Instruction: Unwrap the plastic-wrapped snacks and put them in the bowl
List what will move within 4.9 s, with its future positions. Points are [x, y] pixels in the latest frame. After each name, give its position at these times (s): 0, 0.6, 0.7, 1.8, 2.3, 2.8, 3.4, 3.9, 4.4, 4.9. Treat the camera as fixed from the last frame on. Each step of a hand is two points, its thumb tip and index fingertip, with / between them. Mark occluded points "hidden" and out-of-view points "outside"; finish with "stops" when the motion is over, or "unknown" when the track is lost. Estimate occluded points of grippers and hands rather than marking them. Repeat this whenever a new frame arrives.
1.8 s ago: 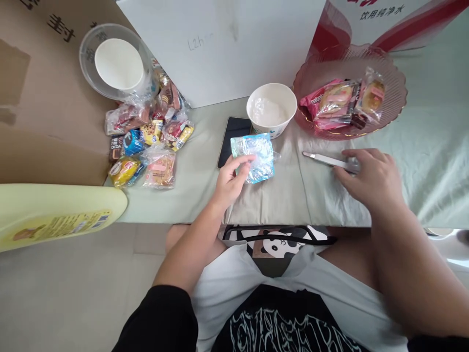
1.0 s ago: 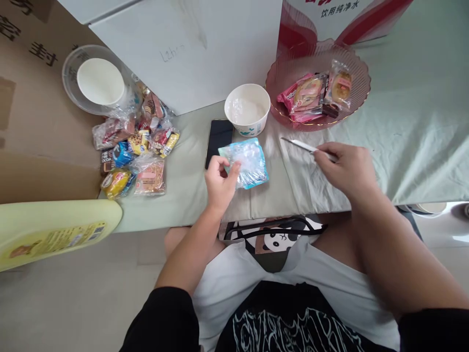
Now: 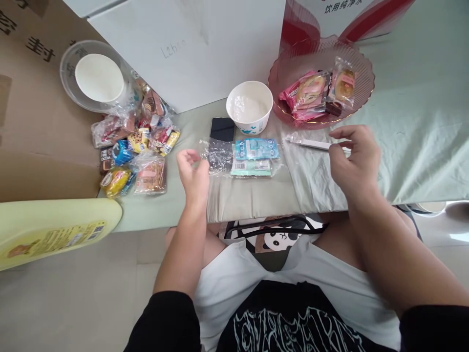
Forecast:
blue and green snack packets: [254, 157] [255, 163] [256, 164] [274, 172] [340, 77] [326, 78] stops
clear plastic wrap: [238, 157] [248, 168] [250, 168] [246, 199] [223, 205] [235, 207] [258, 164] [253, 169] [259, 190] [244, 205]
left hand: [205, 159]/[196, 154] [256, 194]/[257, 198] [261, 198]/[261, 203] [229, 157]/[231, 181] [183, 152]/[204, 171] [208, 158]/[228, 184] [199, 151]/[184, 135] [209, 166]/[204, 154] [191, 175]/[188, 184] [191, 156]/[230, 151]
right hand: [330, 149]/[322, 141] [278, 179]/[270, 169] [279, 179]/[270, 167] [272, 189]/[266, 158] [350, 97]/[397, 51] [264, 186]/[262, 184] [309, 137]/[321, 129] [299, 159]/[297, 145] [332, 163]/[326, 190] [258, 204]/[262, 209]

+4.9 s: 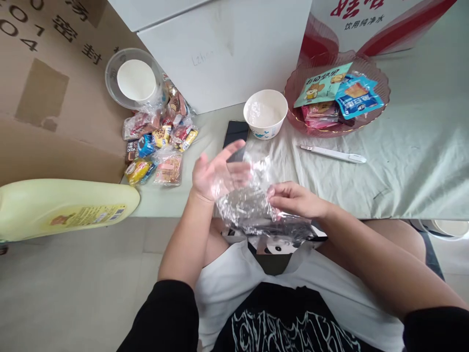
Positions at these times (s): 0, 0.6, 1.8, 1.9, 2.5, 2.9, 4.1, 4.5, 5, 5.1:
clear plastic wrap: [253, 200] [264, 166] [270, 176] [268, 177] [268, 173] [278, 185] hidden hidden hidden hidden
pink cake packets: [169, 168] [169, 168] [169, 168] [169, 168] [169, 168] [169, 168] [169, 168] [169, 172] [225, 181] [225, 180]
clear plastic wrap: [169, 166] [169, 166] [169, 166] [169, 166] [169, 166] [169, 166] [169, 166] [169, 172] [225, 181] [225, 180]
red and yellow candies in plastic wrap: [185, 136] [185, 136] [185, 136] [185, 136] [185, 136] [185, 136] [185, 136] [185, 136] [197, 166] [200, 165]
left hand: [212, 151]/[244, 151] [250, 162]/[234, 144] [258, 176]/[252, 172] [257, 176]/[252, 171] [249, 165]/[245, 168] [276, 183]/[281, 172] [190, 103]/[187, 110] [181, 181]/[175, 167] [225, 188]/[217, 170] [216, 185]/[208, 169]
right hand: [265, 201]/[269, 206] [289, 172]/[289, 158] [278, 181]/[280, 183] [280, 178]/[278, 173] [282, 182]/[283, 173] [284, 190]/[281, 175] [297, 161]/[292, 170] [282, 180]/[281, 183] [269, 187]/[268, 185] [273, 186]/[272, 185]

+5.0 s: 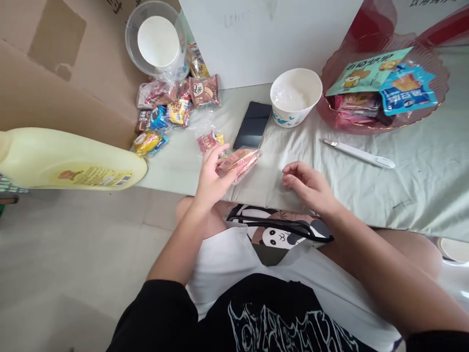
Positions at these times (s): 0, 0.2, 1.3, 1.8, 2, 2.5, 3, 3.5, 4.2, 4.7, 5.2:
white utility knife: [359, 154] [359, 154] [359, 154] [348, 158] [329, 153] [323, 156] [362, 147] stops
pink cake packets: [239, 162] [239, 161] [299, 148] [287, 141] [289, 144] [275, 129] [285, 148] [287, 162] [291, 157] [291, 162] [300, 161]
clear plastic wrap: [239, 162] [239, 161] [301, 147] [288, 139] [289, 142] [279, 126] [286, 146] [282, 161] [282, 153] [282, 161] [276, 174]
left hand: [237, 170]/[231, 150] [227, 165]/[222, 147] [289, 154]/[280, 128] [273, 140]/[281, 133] [278, 145]/[278, 133] [266, 131]/[253, 124] [275, 150]/[269, 147] [269, 151]/[263, 154] [266, 145]/[266, 143] [266, 153]/[264, 157] [266, 137]/[260, 141]
right hand: [284, 177]/[282, 175] [289, 176]/[286, 175] [303, 155]/[302, 154] [352, 163]/[353, 160] [329, 160]/[328, 159] [325, 162]/[314, 162] [310, 166]/[306, 149] [302, 169]/[296, 162] [303, 166]/[297, 155] [304, 170]/[298, 168] [313, 172]/[308, 179]

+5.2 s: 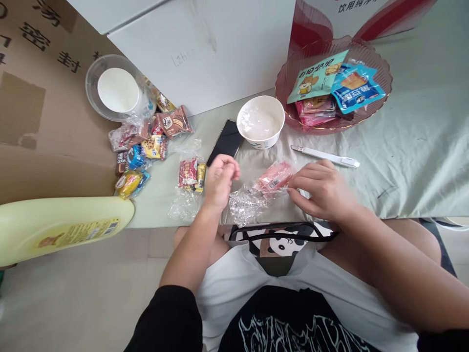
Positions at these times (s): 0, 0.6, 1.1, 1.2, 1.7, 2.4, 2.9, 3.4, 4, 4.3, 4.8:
pink cake packets: [274, 178] [279, 174] [271, 175] [273, 177] [289, 170] [323, 103] stops
clear plastic wrap: [251, 200] [278, 201] [270, 192] [267, 192] [269, 200] [257, 200] [267, 179] [267, 176] [268, 173] [271, 176] [265, 163]
left hand: [236, 163]/[233, 166] [274, 195]/[268, 181] [252, 167]/[250, 175] [249, 165]/[247, 172] [249, 160]/[259, 165] [242, 161]/[238, 179] [221, 152]/[245, 157] [214, 149]/[223, 168] [213, 154]/[224, 158] [218, 157]/[225, 162] [216, 159]/[216, 149]
right hand: [289, 187]/[288, 192] [296, 174]/[294, 172] [278, 188]/[274, 166] [275, 192]/[270, 166] [282, 187]/[283, 146] [286, 190]/[291, 137] [300, 155]/[293, 151] [320, 139]/[318, 130] [310, 154]/[306, 138] [310, 161]/[299, 157] [316, 149]/[315, 138]

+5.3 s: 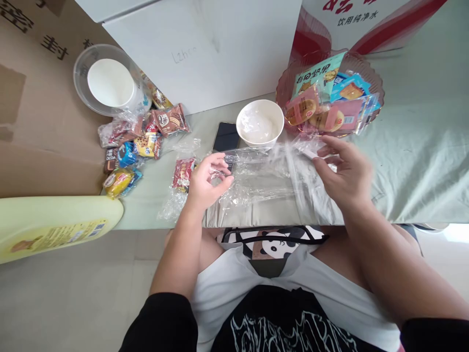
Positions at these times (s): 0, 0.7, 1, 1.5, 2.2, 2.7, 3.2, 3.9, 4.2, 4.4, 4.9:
clear plastic wrap: [267, 178] [278, 235] [253, 188] [270, 177] [267, 185] [268, 185] [262, 171] [248, 123] [255, 123] stops
left hand: [229, 175]/[224, 161] [245, 179]/[233, 187] [225, 150]/[250, 160] [259, 187]/[258, 173] [238, 170]/[247, 158] [261, 191]/[262, 178] [236, 169]/[240, 180] [253, 131]/[256, 120] [281, 129]/[286, 123] [267, 120]/[273, 118] [197, 180]/[189, 174]
right hand: [316, 156]/[317, 142] [310, 189]/[286, 176] [261, 197]/[266, 200] [280, 179]/[282, 182] [276, 178]/[281, 155] [273, 182]/[281, 187] [284, 175]/[287, 175] [310, 170]/[308, 156] [312, 160]/[306, 153] [312, 160]/[307, 155] [290, 174]/[289, 167]

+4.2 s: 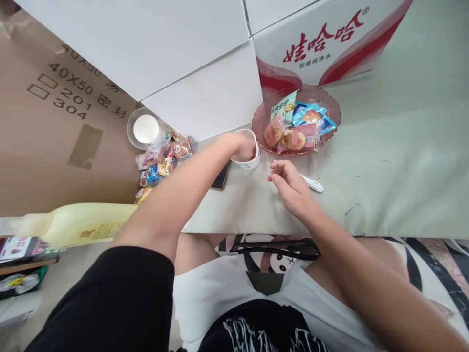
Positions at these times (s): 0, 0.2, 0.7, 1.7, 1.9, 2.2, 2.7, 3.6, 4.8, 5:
white utility knife: [305, 180] [305, 180] [305, 180] [305, 180] [305, 180] [305, 180] [301, 177] [264, 195] [296, 165] [296, 165]
red and yellow candies in plastic wrap: [191, 189] [191, 189] [192, 188] [239, 191] [234, 182] [244, 193] [225, 180] [220, 172] [244, 184] [242, 182]
left hand: [256, 151]/[258, 146] [242, 146]/[246, 145] [196, 193]/[190, 188] [233, 191]/[233, 177] [228, 181]/[229, 173] [239, 196]/[244, 193] [220, 180]/[224, 182] [214, 179]/[213, 171] [225, 187]/[223, 179] [222, 192]/[221, 195]
right hand: [271, 176]/[269, 171] [273, 176]/[271, 172] [262, 188]/[261, 182] [246, 198]/[233, 190] [245, 205]/[234, 186] [247, 196]/[249, 201] [279, 176]/[280, 168] [254, 196]/[260, 206] [262, 191]/[259, 179] [266, 187]/[264, 189]

